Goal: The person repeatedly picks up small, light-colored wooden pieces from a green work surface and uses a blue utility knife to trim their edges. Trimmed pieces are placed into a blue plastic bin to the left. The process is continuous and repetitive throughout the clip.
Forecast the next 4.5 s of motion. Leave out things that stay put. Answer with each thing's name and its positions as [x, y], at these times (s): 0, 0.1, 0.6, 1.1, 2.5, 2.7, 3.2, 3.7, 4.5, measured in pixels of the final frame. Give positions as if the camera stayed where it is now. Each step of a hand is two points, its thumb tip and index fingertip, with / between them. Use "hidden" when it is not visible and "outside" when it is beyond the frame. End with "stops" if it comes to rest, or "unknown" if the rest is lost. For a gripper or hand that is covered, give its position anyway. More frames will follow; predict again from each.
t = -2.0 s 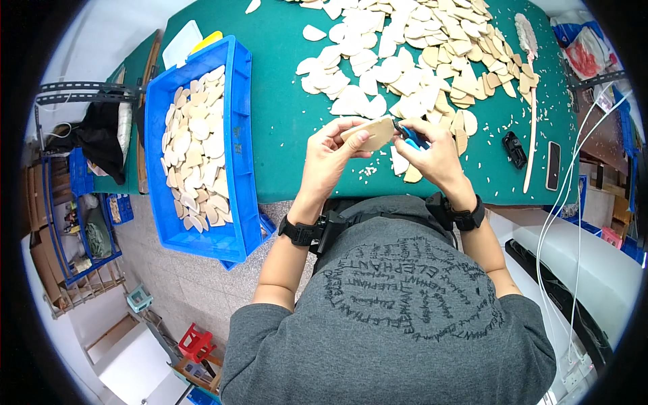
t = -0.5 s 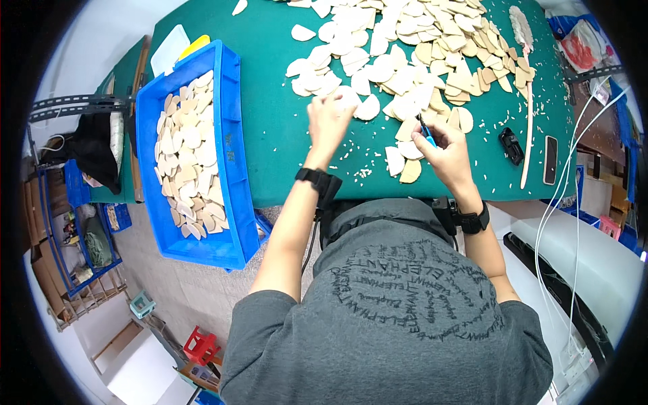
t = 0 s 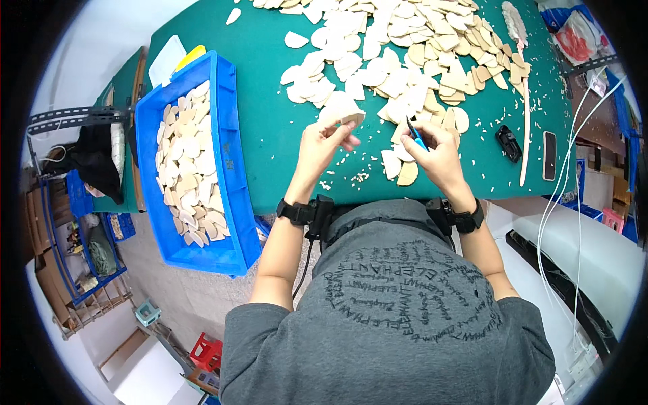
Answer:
blue-handled cutter: [416, 136] [408, 134] [387, 143] [391, 146] [411, 141] [420, 145] [396, 140] [392, 142] [399, 135]
half-round wooden piece: [344, 115] [346, 127] [346, 150] [349, 152] hidden hidden hidden hidden hidden
half-round wooden piece: [337, 110] [337, 110] [337, 110] [337, 110] [337, 110] [348, 106] [353, 145] [347, 152] [231, 147]
left hand: [350, 126]/[357, 118] [339, 124]/[351, 116] [359, 152]/[352, 123] [363, 156]/[360, 130] [337, 108]/[318, 100] [356, 109]/[343, 104] [361, 137]/[355, 120] [357, 140]/[357, 124] [227, 144]/[219, 133]
right hand: [404, 140]/[403, 133] [396, 140]/[396, 132] [376, 152]/[376, 137] [379, 153]/[377, 143] [399, 146]/[402, 143] [408, 149]/[411, 144] [383, 147]/[383, 139] [379, 147]/[380, 142] [385, 140]/[387, 138]

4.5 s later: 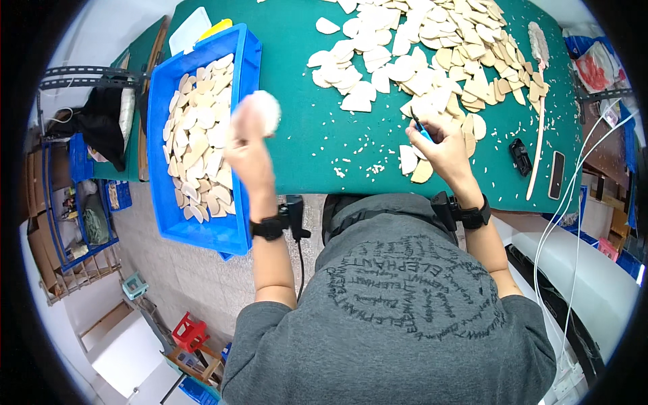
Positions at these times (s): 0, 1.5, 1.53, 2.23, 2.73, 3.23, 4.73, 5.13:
blue-handled cutter: [422, 130] [420, 130] [420, 131] [419, 131] [429, 124] [442, 137] [423, 122] [435, 135]
half-round wooden piece: [355, 102] [382, 123] [382, 123] [380, 123] hidden hidden hidden hidden
half-round wooden piece: [363, 91] [363, 91] [363, 91] [363, 91] [363, 91] [373, 95] [256, 95] hidden
left hand: [249, 115]/[241, 105] [378, 128]/[377, 112] [378, 128]/[377, 112] [377, 128]/[375, 111] [260, 96]/[259, 90] [373, 101]/[366, 89] [249, 104]/[246, 94] [350, 82]/[340, 69]
right hand: [408, 132]/[409, 131] [409, 135]/[408, 127] [409, 136]/[408, 128] [409, 137]/[410, 132] [416, 129]/[418, 123] [431, 138]/[432, 134] [410, 126]/[411, 123] [421, 135]/[423, 134]

